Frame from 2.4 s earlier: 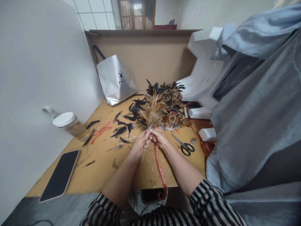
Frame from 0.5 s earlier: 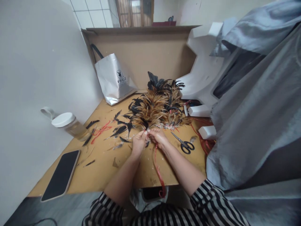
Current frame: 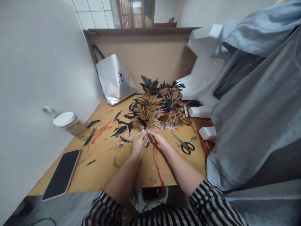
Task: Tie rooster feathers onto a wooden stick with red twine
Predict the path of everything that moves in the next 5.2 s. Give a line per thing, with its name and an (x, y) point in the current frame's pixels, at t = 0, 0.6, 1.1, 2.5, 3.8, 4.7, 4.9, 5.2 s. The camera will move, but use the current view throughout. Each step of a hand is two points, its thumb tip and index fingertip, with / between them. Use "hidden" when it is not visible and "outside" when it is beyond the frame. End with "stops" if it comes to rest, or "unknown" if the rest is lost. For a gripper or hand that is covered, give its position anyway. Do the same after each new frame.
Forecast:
red twine: (158, 168) (158, 168) (159, 168) (176, 177) (175, 176) stops
small brown feather tuft: hidden hidden hidden (165, 122) (149, 125) hidden hidden hidden
right hand: (147, 130)/(148, 135) (147, 131)/(147, 135) (147, 131)/(147, 134) (163, 130)/(163, 129) (148, 133)/(147, 133) (147, 134)/(150, 135) (147, 134)/(149, 135) (147, 131)/(150, 135)

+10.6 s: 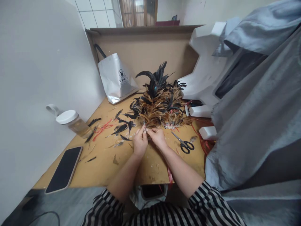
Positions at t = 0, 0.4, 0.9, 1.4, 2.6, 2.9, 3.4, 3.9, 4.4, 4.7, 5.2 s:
rooster feather duster on wooden stick: (152, 102) (153, 103) (157, 104) (159, 102) (151, 100) (151, 101) (151, 102) (145, 103) (140, 102) (138, 102) (141, 102)
red twine: (170, 175) (169, 174) (169, 173) (169, 172) (169, 170) (169, 169) (169, 171) (170, 176) (174, 183) stops
small brown feather tuft: hidden hidden hidden hidden hidden hidden hidden hidden (158, 125) (158, 125) (152, 121)
left hand: (145, 132)/(146, 126) (147, 131)/(147, 127) (147, 131)/(147, 126) (149, 131)/(146, 124) (148, 130)/(149, 132) (147, 130)/(148, 132) (147, 130)/(148, 133) (145, 130)/(144, 133) (142, 128)/(141, 131) (140, 127)/(140, 132) (143, 129)/(143, 131)
right hand: (146, 129)/(147, 135) (148, 129)/(148, 133) (149, 128)/(151, 133) (149, 127)/(152, 132) (148, 129)/(148, 132) (148, 129)/(148, 132) (147, 130)/(148, 132) (149, 130)/(150, 127) (159, 128)/(158, 129) (159, 130)/(160, 130) (151, 127)/(154, 127)

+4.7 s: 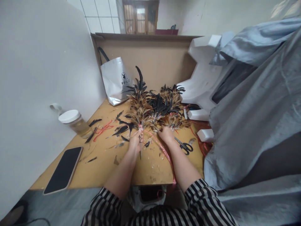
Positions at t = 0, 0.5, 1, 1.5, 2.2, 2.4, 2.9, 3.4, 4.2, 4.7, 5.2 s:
rooster feather duster on wooden stick: (140, 104) (144, 104) (147, 104) (152, 104) (152, 104) (153, 104) (153, 104) (154, 104) (150, 102) (155, 105) (155, 106)
red twine: (165, 152) (165, 152) (165, 152) (165, 152) (165, 152) (165, 152) (165, 152) (165, 152) (164, 159) (164, 165) (163, 165)
small brown feather tuft: (159, 127) (154, 122) (150, 124) (149, 124) (150, 124) hidden hidden hidden hidden hidden hidden
left hand: (142, 128)/(142, 133) (145, 130)/(145, 132) (146, 130)/(147, 132) (148, 131)/(149, 132) (147, 131)/(149, 132) (146, 130)/(149, 134) (147, 131)/(149, 135) (148, 131)/(149, 136) (145, 129)/(146, 134) (146, 131)/(147, 137) unknown
right hand: (160, 131)/(160, 132) (153, 128)/(155, 129) (148, 129)/(150, 131) (147, 129)/(150, 132) (148, 130)/(150, 132) (148, 130)/(151, 132) (148, 131)/(150, 132) (148, 131)/(151, 133) (147, 131)/(148, 133) stops

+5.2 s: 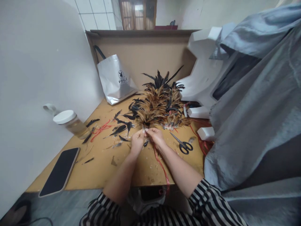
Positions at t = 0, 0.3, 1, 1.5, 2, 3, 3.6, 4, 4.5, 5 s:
rooster feather duster on wooden stick: (152, 104) (155, 105) (156, 103) (150, 101) (149, 102) (156, 101) (159, 102) (161, 100) (155, 97) (140, 99)
right hand: (145, 129)/(146, 134) (146, 128)/(150, 134) (148, 127)/(150, 131) (145, 127)/(146, 131) (144, 129)/(146, 133) (145, 129)/(146, 133) (145, 128)/(147, 134) (146, 129)/(146, 132) (145, 128)/(148, 130) (147, 127)/(146, 128)

